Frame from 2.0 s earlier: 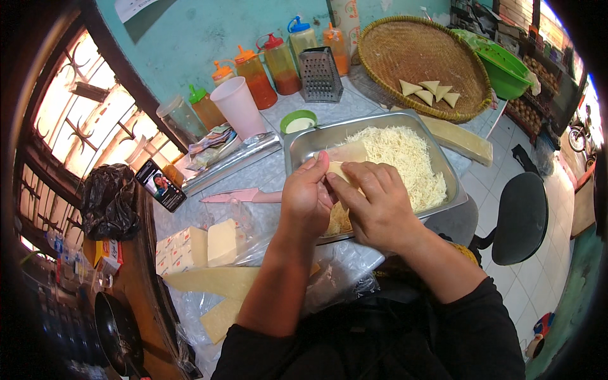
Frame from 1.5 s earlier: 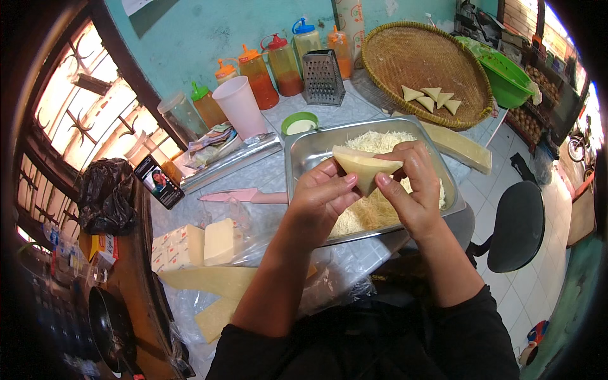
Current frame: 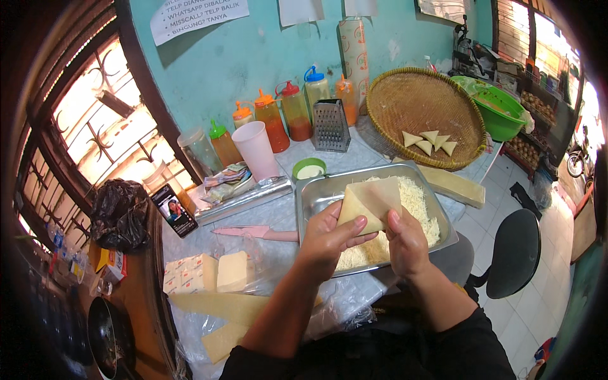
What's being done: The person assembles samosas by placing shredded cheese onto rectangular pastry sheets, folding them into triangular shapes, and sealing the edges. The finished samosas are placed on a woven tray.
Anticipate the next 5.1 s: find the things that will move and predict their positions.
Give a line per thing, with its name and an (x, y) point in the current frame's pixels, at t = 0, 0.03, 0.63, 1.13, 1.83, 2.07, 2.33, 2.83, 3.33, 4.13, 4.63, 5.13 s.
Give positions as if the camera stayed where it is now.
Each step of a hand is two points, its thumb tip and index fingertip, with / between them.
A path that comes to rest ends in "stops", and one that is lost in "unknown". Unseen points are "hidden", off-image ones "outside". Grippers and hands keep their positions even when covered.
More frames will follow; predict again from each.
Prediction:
folded triangular samosa: (366, 205) (366, 205) (362, 195) (296, 186) (260, 192) (262, 191) (267, 191) (268, 190) (271, 189) (304, 202) (325, 205) (320, 201)
metal spoon: hidden hidden hidden hidden hidden hidden (319, 155) (321, 156) (334, 162) (342, 180) (381, 184) (370, 194)
left hand: (364, 216)/(367, 200) (364, 216)/(367, 200) (367, 211)/(378, 183) (310, 186)/(312, 174) (260, 192)/(257, 178) (262, 191)/(259, 176) (266, 191)/(264, 176) (269, 191)/(265, 176) (273, 192)/(266, 171) (302, 216)/(310, 177) (325, 217)/(329, 182) (324, 212)/(322, 178)
right hand: (393, 213)/(371, 195) (391, 214)/(371, 195) (359, 247)/(379, 183) (303, 207)/(300, 155) (333, 169)/(341, 166) (342, 165)/(344, 159) (346, 163)/(345, 158) (352, 168)/(346, 160) (358, 160)/(353, 159) (380, 195)/(373, 184) (408, 206)/(399, 195) (402, 215)/(396, 204)

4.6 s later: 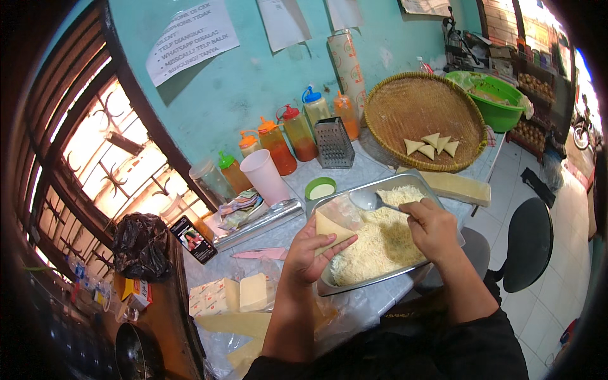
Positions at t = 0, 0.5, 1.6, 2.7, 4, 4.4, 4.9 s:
folded triangular samosa: (333, 228) (327, 225) (331, 225) (276, 218) (384, 247) stops
metal spoon: (382, 203) (371, 214) (377, 221) (331, 189) (339, 183) stops
left hand: (334, 240)/(334, 205) (331, 235)/(328, 203) (336, 239)/(331, 207) (280, 227)/(274, 198) (369, 234)/(402, 217) (358, 220)/(396, 212) (363, 224)/(390, 215)
right hand: (411, 220)/(402, 211) (406, 229)/(399, 220) (415, 225)/(405, 219) (338, 184)/(343, 182) (390, 281)/(387, 260) (387, 264)/(382, 223) (389, 256)/(387, 222)

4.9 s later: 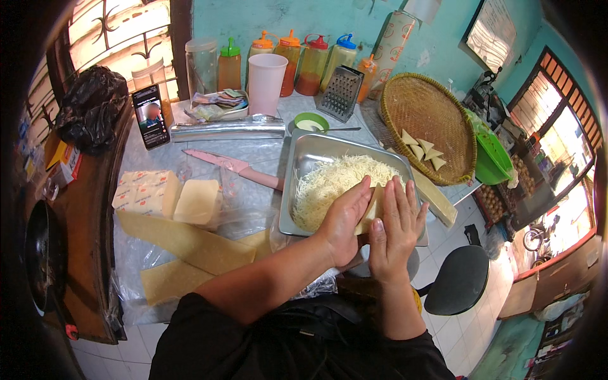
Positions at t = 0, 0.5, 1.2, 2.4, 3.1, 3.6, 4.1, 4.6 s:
folded triangular samosa: (371, 210) (364, 220) (386, 235) (364, 178) (355, 168) (365, 178) (377, 198) (373, 224)
left hand: (366, 175)/(388, 181) (370, 176)/(388, 186) (383, 229)/(385, 223) (361, 173)/(360, 165) (349, 163)/(346, 142) (354, 174)/(359, 149) (371, 209)/(395, 195) (373, 222)/(374, 192)
right hand: (376, 219)/(389, 185) (355, 228)/(370, 187) (399, 222)/(376, 193) (362, 215)/(386, 184) (357, 223)/(371, 193) (373, 221)/(395, 191) (378, 214)/(380, 186) (405, 227)/(412, 191)

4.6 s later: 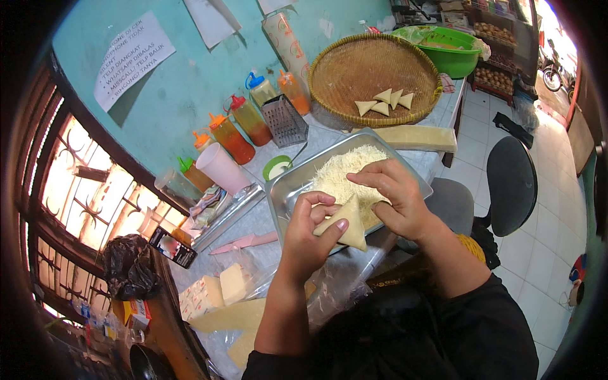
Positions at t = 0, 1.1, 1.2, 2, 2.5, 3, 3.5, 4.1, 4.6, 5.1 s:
folded triangular samosa: (347, 224) (357, 235) (359, 235) (364, 235) (354, 224) (358, 225) (358, 233) (350, 217) (339, 202) (330, 191)
left hand: (344, 223)/(329, 199) (351, 223)/(363, 209) (353, 224)/(364, 208) (365, 227)/(362, 201) (355, 217)/(353, 191) (360, 225)/(357, 199) (364, 226)/(363, 200) (349, 209)/(347, 186) (331, 199)/(328, 178) (322, 194)/(316, 176)
right hand: (381, 203)/(354, 175) (385, 203)/(350, 195) (383, 201)/(350, 193) (385, 221)/(370, 203) (381, 221)/(367, 200) (378, 212)/(367, 196) (381, 220)/(373, 201) (383, 216)/(370, 197) (367, 231)/(354, 191) (357, 225)/(345, 192)

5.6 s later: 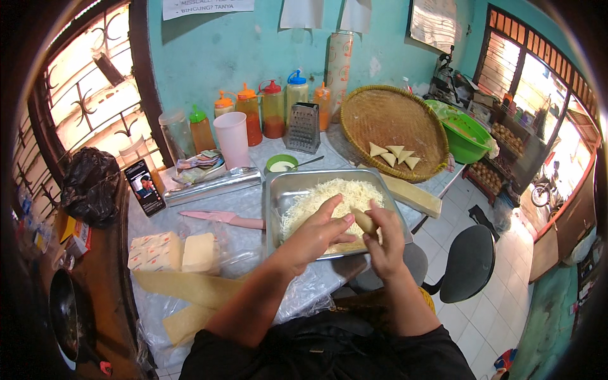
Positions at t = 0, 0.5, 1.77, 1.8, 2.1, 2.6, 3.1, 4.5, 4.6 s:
folded triangular samosa: (364, 221) (393, 184) (384, 156) stops
thin rectangular pastry sheet: (202, 289) (202, 289) (235, 294) stops
left hand: (350, 216)/(343, 199) (179, 226)/(169, 195) (285, 297)/(284, 292) (289, 298)/(288, 293) (295, 302)/(296, 295) (289, 305)/(294, 298) (290, 307)/(294, 300) (289, 309)/(287, 298) (290, 310)/(287, 296)
right hand: (368, 232)/(371, 200) (406, 181)/(392, 170) (300, 304)/(292, 292) (300, 303)/(293, 291) (303, 304)/(300, 296) (299, 309)/(298, 298) stops

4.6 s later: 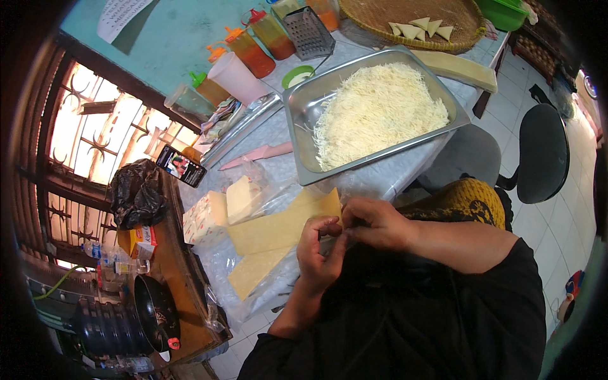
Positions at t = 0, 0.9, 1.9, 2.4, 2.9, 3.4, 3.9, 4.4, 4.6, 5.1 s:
thin rectangular pastry sheet: (282, 228) (279, 229) (273, 230) (317, 217) (290, 211) (347, 194) (399, 185) (445, 130) (472, 131) (436, 231)
layered yellow pastry strips: (282, 230) (280, 231) (273, 232) (268, 234) (247, 225) (308, 217) (374, 219) (277, 189) (265, 225) (293, 256)
left hand: (342, 235)/(333, 220) (329, 227)/(320, 211) (327, 237)/(313, 213) (302, 236)/(297, 217) (236, 239)/(231, 211) (289, 222)/(282, 192) (326, 222)/(319, 185) (200, 239)/(195, 217) (204, 242)/(198, 229) (385, 283)/(391, 220)
right hand: (347, 235)/(348, 222) (349, 228)/(350, 220) (332, 231)/(334, 223) (331, 222)/(332, 222) (312, 258)/(283, 218) (357, 198)/(324, 188) (418, 162)/(372, 157) (514, 113)/(492, 93) (520, 112)/(499, 94) (496, 166)/(443, 156)

